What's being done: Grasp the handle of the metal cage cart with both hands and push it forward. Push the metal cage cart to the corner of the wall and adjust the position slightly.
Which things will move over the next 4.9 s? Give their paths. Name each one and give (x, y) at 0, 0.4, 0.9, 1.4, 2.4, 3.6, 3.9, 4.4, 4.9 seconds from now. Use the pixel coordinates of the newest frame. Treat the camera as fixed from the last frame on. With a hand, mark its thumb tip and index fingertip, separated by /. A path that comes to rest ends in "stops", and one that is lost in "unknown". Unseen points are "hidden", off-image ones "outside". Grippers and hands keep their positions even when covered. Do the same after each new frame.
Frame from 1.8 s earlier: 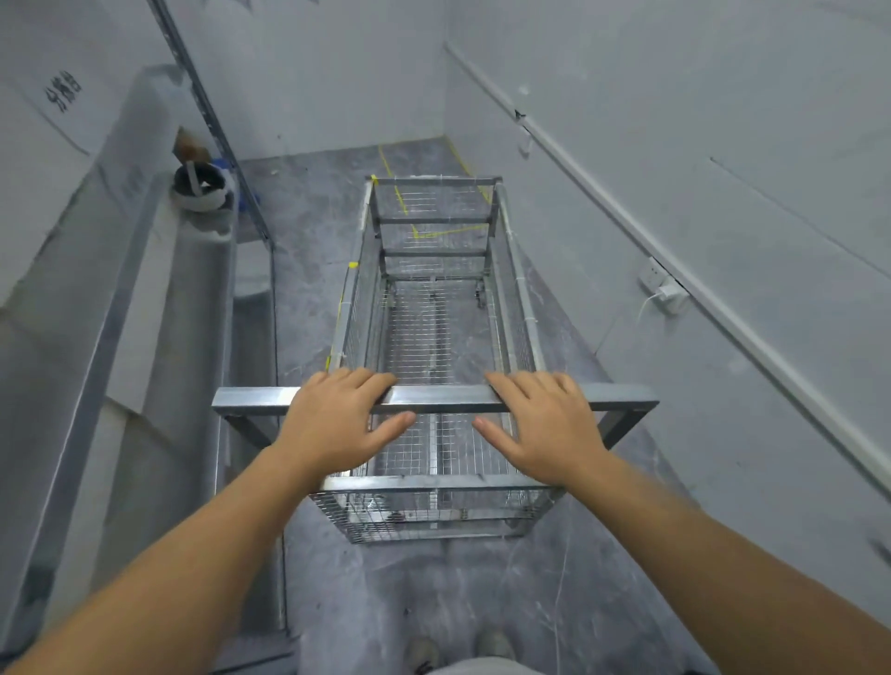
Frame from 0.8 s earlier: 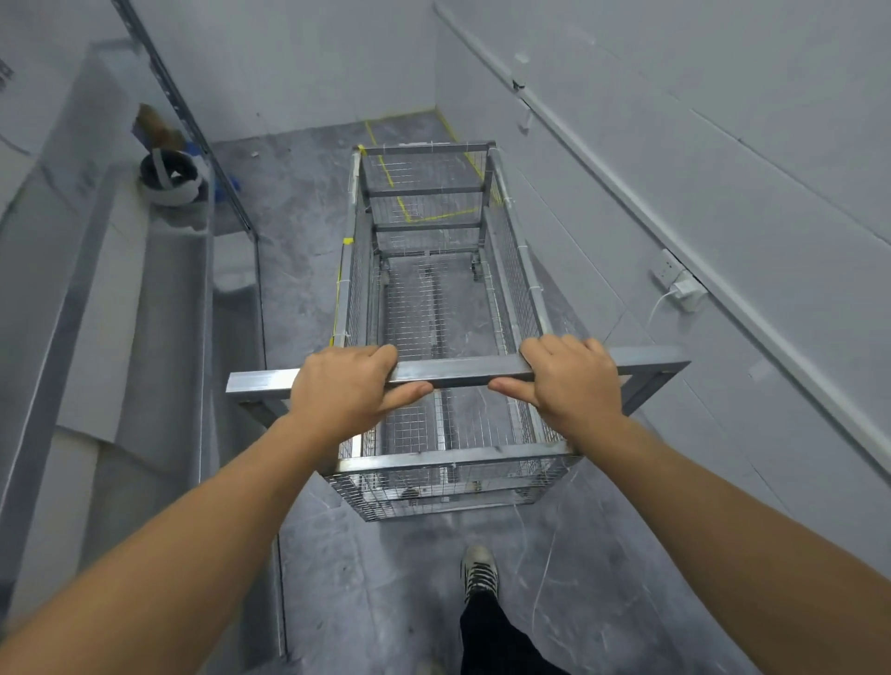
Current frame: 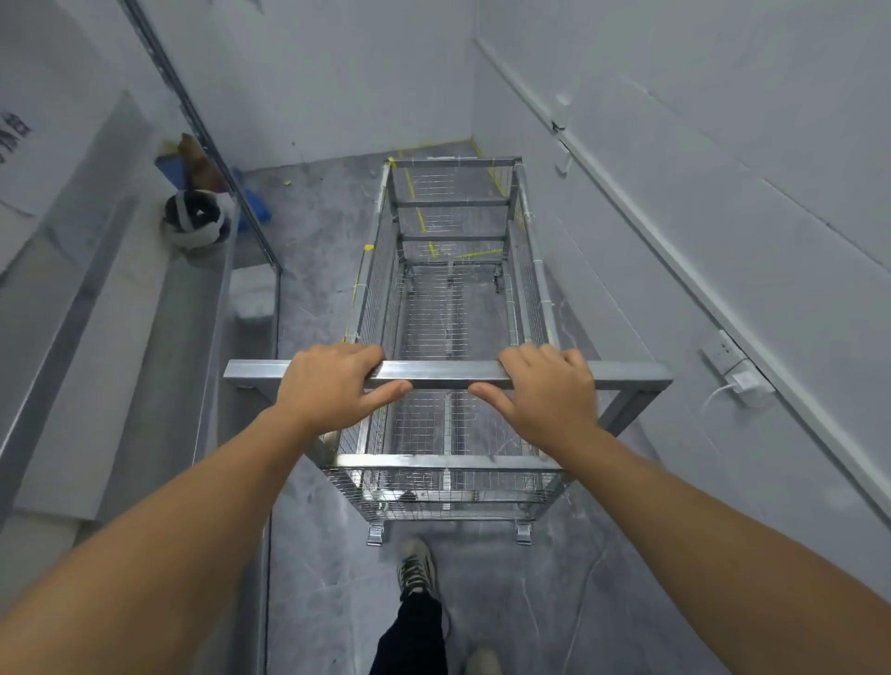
metal wire cage cart: (451, 338) (434, 244) (435, 172) (453, 115) (436, 41) (436, 9) (441, 9) stops
left hand: (409, 380)/(364, 377) (425, 276)/(386, 280) (433, 194)/(402, 201) (437, 135)/(411, 140) (428, 57)/(409, 63) (432, 21)/(415, 28) stops
right hand: (476, 380)/(510, 370) (478, 274)/(506, 274) (475, 194)/(499, 200) (472, 136)/(491, 141) (455, 59)/(472, 67) (455, 23)/(470, 29) stops

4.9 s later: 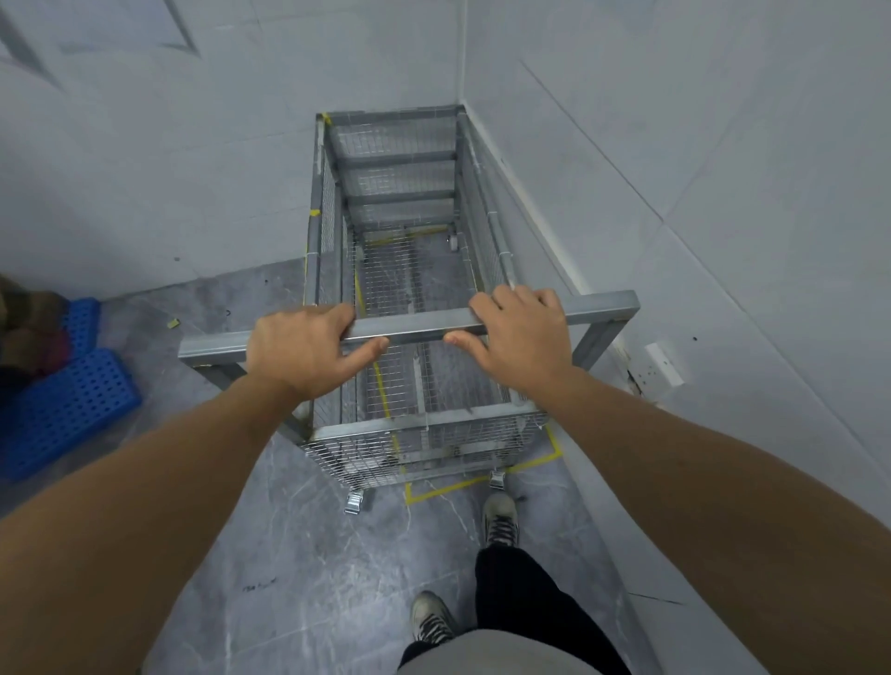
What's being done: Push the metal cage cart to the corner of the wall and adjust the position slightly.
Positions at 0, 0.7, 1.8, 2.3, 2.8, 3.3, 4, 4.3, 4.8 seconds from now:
metal wire cage cart: (412, 301) (425, 302) (407, 302) (361, 310) (362, 310) (366, 306) (365, 304) (360, 305) (368, 310)
left hand: (385, 337)/(336, 339) (388, 335)/(339, 337) (382, 340)/(334, 338) (368, 339)/(323, 340) (330, 344)/(297, 336) (301, 350)/(265, 341) (302, 348)/(262, 344) (300, 349)/(258, 344) (299, 349)/(266, 344)
right hand: (451, 329)/(485, 313) (453, 327)/(489, 313) (449, 328)/(486, 313) (435, 333)/(475, 319) (410, 337)/(446, 323) (398, 338)/(436, 320) stops

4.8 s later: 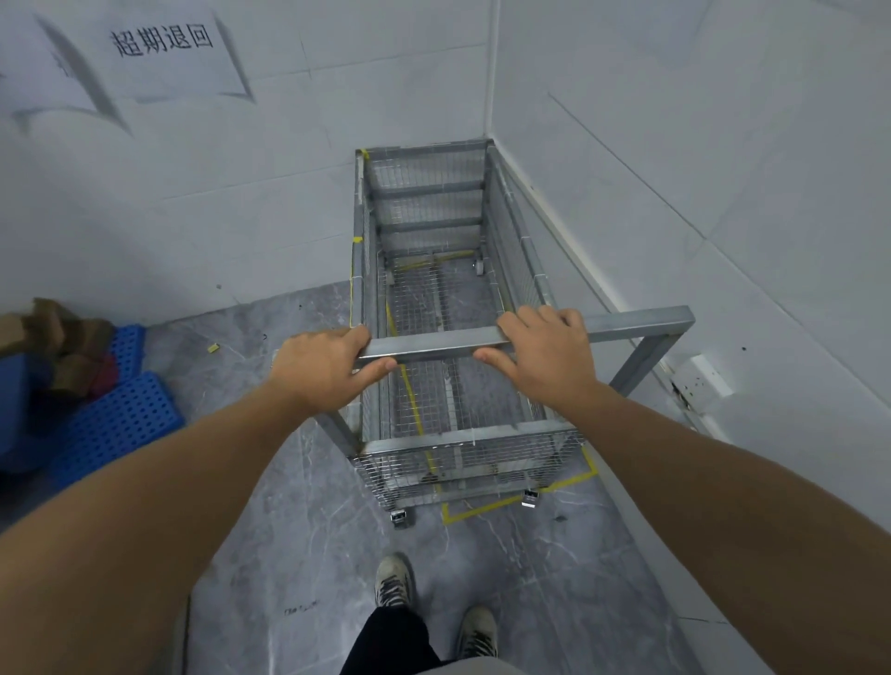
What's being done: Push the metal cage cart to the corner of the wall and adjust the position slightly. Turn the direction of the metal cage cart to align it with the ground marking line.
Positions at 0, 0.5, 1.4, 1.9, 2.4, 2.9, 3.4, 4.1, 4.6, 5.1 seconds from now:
metal wire cage cart: (451, 322) (408, 321) (383, 295) (411, 295) (483, 278) (521, 270) (501, 281) (576, 287) (593, 263) (604, 285)
left hand: (392, 358)/(357, 355) (363, 362)/(391, 327) (347, 363)/(376, 340) (397, 355)/(421, 331) (480, 331)/(494, 305) (510, 323)/(520, 298) (506, 326)/(521, 297) (581, 308)/(548, 294) (570, 306)/(530, 311) (583, 305)/(533, 309)
right hand: (479, 344)/(509, 333) (485, 325)/(506, 330) (509, 313)/(574, 323) (550, 300)/(623, 312) (612, 271)/(680, 277) (633, 258)/(698, 262) (625, 266)/(652, 262) (650, 283)/(644, 272) (652, 279)/(667, 267) (660, 276)/(661, 270)

